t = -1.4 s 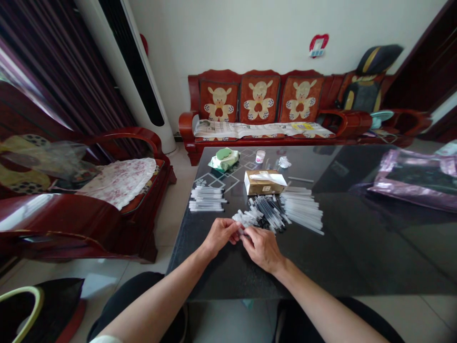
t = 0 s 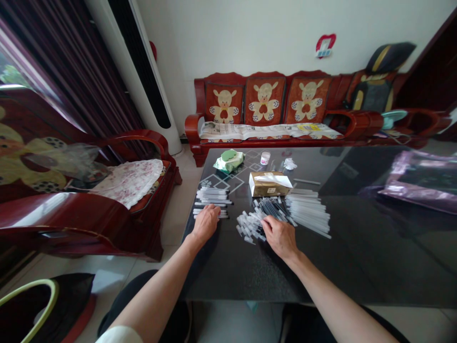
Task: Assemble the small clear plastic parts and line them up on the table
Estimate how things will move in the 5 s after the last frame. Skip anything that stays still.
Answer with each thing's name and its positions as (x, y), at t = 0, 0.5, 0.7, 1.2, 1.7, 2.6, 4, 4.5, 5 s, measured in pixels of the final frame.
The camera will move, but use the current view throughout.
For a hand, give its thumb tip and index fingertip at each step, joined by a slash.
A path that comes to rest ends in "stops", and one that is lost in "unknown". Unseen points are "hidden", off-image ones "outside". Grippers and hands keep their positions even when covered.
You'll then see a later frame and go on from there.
frosted clear plastic pen: (211, 212) (229, 220) (236, 225) (235, 217) stops
left hand: (217, 219)/(220, 216) (238, 224)/(239, 225) (244, 229)/(245, 231) (232, 209)/(236, 213) stops
right hand: (264, 220)/(264, 225) (256, 225)/(254, 238) (251, 227)/(250, 242) (251, 228)/(249, 239) (251, 228)/(248, 240) (250, 230)/(249, 240) (252, 227)/(248, 238) (250, 230)/(249, 240) (249, 234)/(252, 238)

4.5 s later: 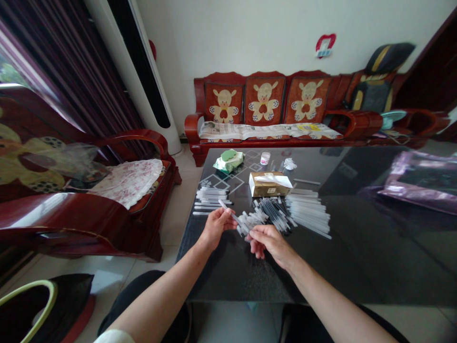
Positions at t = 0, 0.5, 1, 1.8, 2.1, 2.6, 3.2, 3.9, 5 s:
frosted clear plastic pen: (234, 216) (234, 216) (224, 209) (234, 215) (232, 215) (221, 206) (245, 225) (246, 233) (247, 229)
thin pen refill: hidden hidden hidden hidden (249, 236) (276, 213) hidden hidden hidden
left hand: (233, 210)/(234, 214) (232, 209)/(234, 213) (223, 203)/(224, 207) (233, 210)/(236, 215) (231, 208)/(233, 212) (219, 201)/(220, 204) (241, 218)/(245, 214) (244, 223)/(242, 229) (242, 219)/(236, 233)
right hand: (250, 231)/(249, 240) (249, 235)/(253, 239) (271, 218)/(269, 226) (263, 224)/(260, 234) (252, 238)/(254, 246) (284, 220)/(287, 228) (251, 237)/(249, 246) (251, 235)/(245, 247) (253, 233)/(255, 241)

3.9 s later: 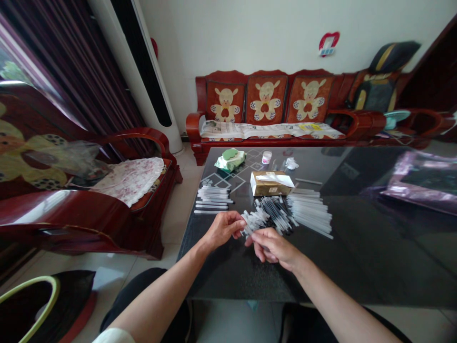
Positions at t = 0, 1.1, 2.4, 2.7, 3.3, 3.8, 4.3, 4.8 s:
left hand: (246, 222)/(244, 228) (243, 218)/(237, 232) (245, 222)/(242, 235) (247, 225)/(245, 230) (245, 219)/(236, 233) (250, 228)/(249, 233) (247, 222)/(238, 235) (248, 225)/(239, 235)
right hand: (252, 233)/(246, 246) (255, 232)/(256, 240) (253, 234)/(256, 243) (253, 232)/(249, 244) (254, 235)/(252, 234) (252, 233)/(253, 246) (253, 234)/(257, 243) (253, 234)/(260, 246)

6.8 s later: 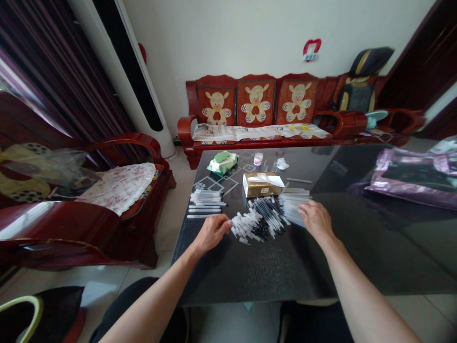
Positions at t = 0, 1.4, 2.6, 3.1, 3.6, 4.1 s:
frosted clear plastic pen: (204, 216) (204, 216) (204, 218) (217, 222) (235, 224) (230, 222)
left hand: (231, 221)/(230, 230) (235, 230)/(237, 228) (209, 221)/(212, 218) (225, 224)/(225, 224) (237, 228)/(241, 225) (227, 212)/(231, 216)
right hand: (301, 210)/(299, 209) (258, 228)/(260, 237) (266, 224)/(271, 233) (259, 226)/(265, 238) (248, 232)/(249, 242) (246, 231)/(245, 240)

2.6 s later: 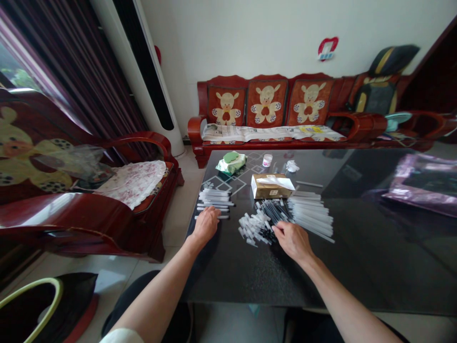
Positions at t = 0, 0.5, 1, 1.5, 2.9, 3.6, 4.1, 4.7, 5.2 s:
frosted clear plastic pen: (212, 217) (225, 222) (244, 225) (240, 222) (234, 218) (234, 218) (233, 218) (233, 218) (224, 211)
left hand: (217, 220)/(220, 218) (233, 224)/(232, 224) (245, 228)/(249, 226) (236, 212)/(240, 217) (233, 210)/(236, 215) (234, 210)/(236, 216) (233, 211)/(237, 216) (233, 211)/(236, 216) (223, 205)/(225, 209)
right hand: (274, 226)/(279, 237) (267, 228)/(273, 240) (257, 234)/(257, 244) (254, 232)/(253, 242) (254, 229)/(251, 241) (253, 229)/(252, 240) (252, 231)/(253, 240) (252, 233)/(252, 241) (268, 222)/(270, 228)

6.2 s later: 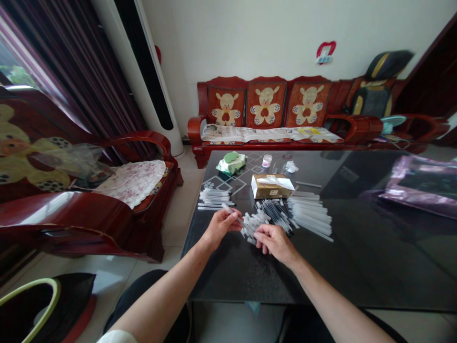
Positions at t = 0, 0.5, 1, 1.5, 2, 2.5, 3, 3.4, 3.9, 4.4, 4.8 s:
frosted clear plastic pen: (237, 216) (234, 216) (226, 208) (225, 211) (235, 217) stops
thin pen refill: hidden hidden (255, 232) (270, 225) (257, 229) (257, 230) (265, 226) (267, 225) hidden hidden hidden
left hand: (239, 214)/(241, 216) (235, 210)/(237, 212) (223, 201)/(223, 206) (227, 206)/(223, 204) (240, 215)/(238, 217) stops
right hand: (254, 233)/(256, 242) (256, 230)/(253, 239) (264, 237)/(265, 242) (279, 234)/(279, 240) (265, 237)/(266, 241) (266, 238)/(266, 242) (274, 234)/(275, 238) (276, 233)/(276, 238) (305, 219)/(304, 221) (327, 220)/(325, 220) (332, 222)/(327, 220)

